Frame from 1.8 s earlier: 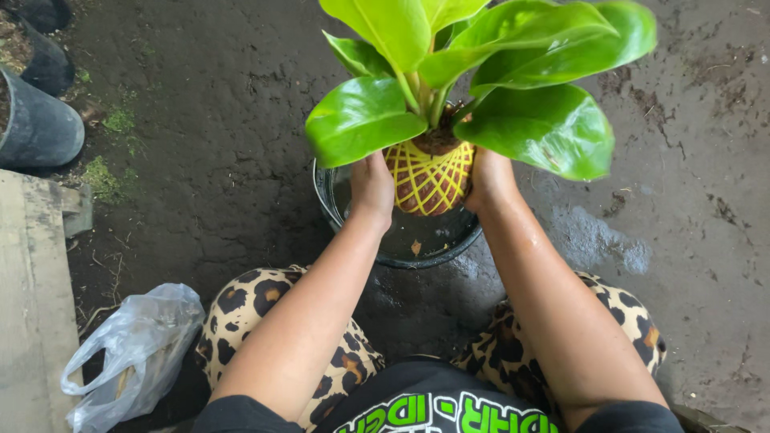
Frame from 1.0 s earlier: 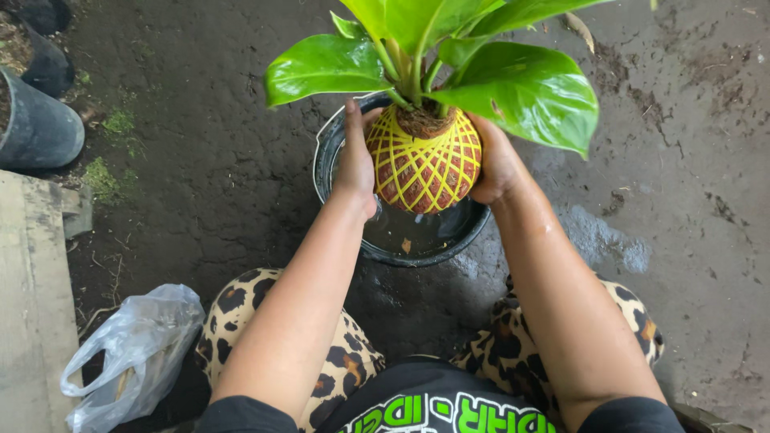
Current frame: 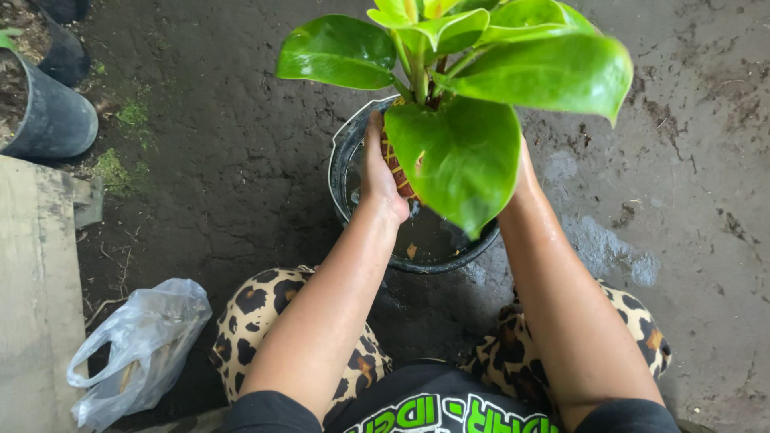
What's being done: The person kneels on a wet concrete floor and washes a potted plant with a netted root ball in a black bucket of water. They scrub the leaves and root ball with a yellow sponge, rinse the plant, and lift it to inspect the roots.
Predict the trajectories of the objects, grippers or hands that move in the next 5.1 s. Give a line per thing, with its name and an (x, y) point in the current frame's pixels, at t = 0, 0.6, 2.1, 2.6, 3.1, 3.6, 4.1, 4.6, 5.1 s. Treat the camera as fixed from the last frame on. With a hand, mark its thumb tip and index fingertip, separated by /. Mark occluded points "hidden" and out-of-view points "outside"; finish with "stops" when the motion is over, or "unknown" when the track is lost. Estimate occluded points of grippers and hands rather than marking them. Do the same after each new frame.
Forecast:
leafy plant with yellow-netted root ball: (436, 118) (438, 116) (442, 115) (444, 132) (444, 118) (450, 116) (441, 125) (470, 86) (448, 96)
left hand: (370, 119)/(407, 117) (372, 113)/(417, 109) (375, 115)/(382, 104) (381, 127)/(389, 115) (378, 107)/(397, 105) (377, 108)/(387, 106) (384, 112)/(399, 109) (479, 170)/(395, 84) (439, 154)/(401, 99)
right hand: (459, 114)/(452, 103) (479, 107)/(460, 98) (498, 96)/(458, 97) (485, 118)/(447, 117) (496, 108)/(450, 106) (512, 104)/(468, 92) (490, 109)/(452, 100) (515, 94)/(465, 88) (438, 178)/(474, 85)

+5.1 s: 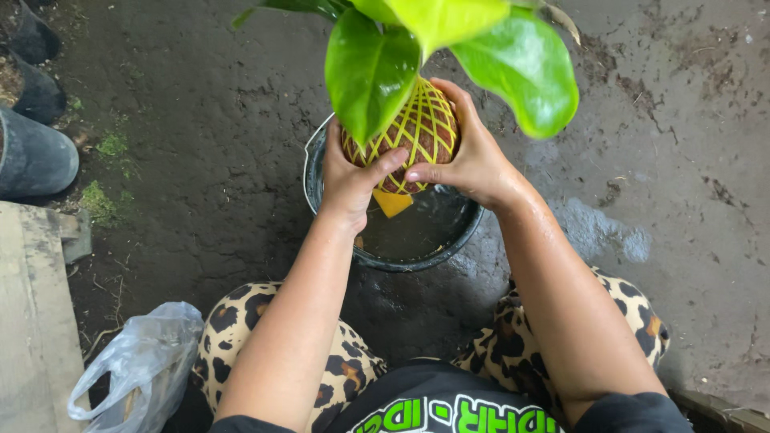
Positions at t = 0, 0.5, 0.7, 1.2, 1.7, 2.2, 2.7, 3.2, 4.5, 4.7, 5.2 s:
leafy plant with yellow-netted root ball: (407, 96) (410, 100) (409, 103) (417, 101) (409, 102) (416, 102) (407, 102) (407, 94) (388, 92) stops
left hand: (403, 155)/(363, 104) (413, 168)/(360, 87) (417, 167)/(372, 101) (418, 175)/(366, 87) (412, 167)/(363, 90) (413, 165)/(362, 93) (412, 165)/(359, 99) (409, 157)/(362, 93) (383, 128)/(358, 107) stops
right hand: (407, 178)/(433, 83) (413, 189)/(453, 78) (416, 195)/(443, 93) (419, 198)/(440, 94) (419, 200)/(445, 94) (414, 201)/(431, 105) (416, 199)/(442, 99) (413, 193)/(439, 76) (403, 143)/(442, 81) stops

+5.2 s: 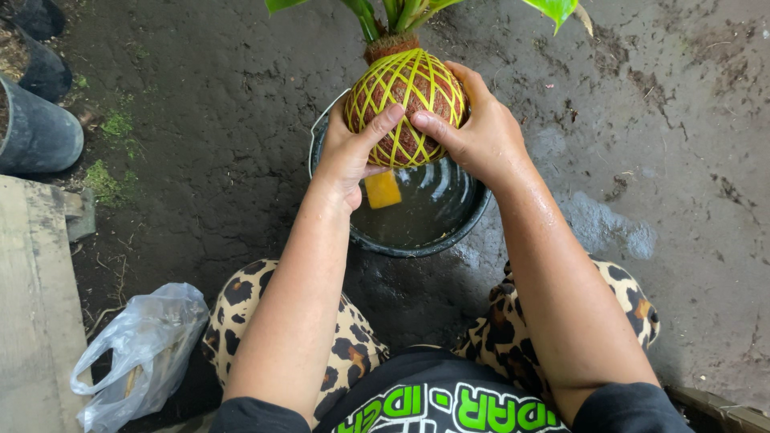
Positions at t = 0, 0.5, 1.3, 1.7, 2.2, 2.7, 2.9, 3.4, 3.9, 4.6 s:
leafy plant with yellow-netted root ball: (398, 72) (389, 65) (414, 84) (403, 92) (403, 99) (389, 82) (376, 73) (387, 88) (389, 99) (418, 79)
left hand: (397, 110)/(365, 88) (393, 115)/(354, 77) (393, 128)/(360, 71) (341, 98)/(363, 77) (341, 110)/(364, 92) (344, 103)/(358, 97) (335, 103)/(369, 95) (331, 111)/(366, 95) (334, 117)/(353, 104) (350, 113)/(389, 98)
right hand: (411, 122)/(451, 63) (452, 81)/(444, 56) (467, 80)/(419, 86) (470, 105)/(435, 102) (454, 102)/(428, 100) (466, 83)/(426, 84) (478, 59)/(436, 84) (457, 81)/(420, 87) (459, 98)/(418, 101) (495, 92)/(470, 69)

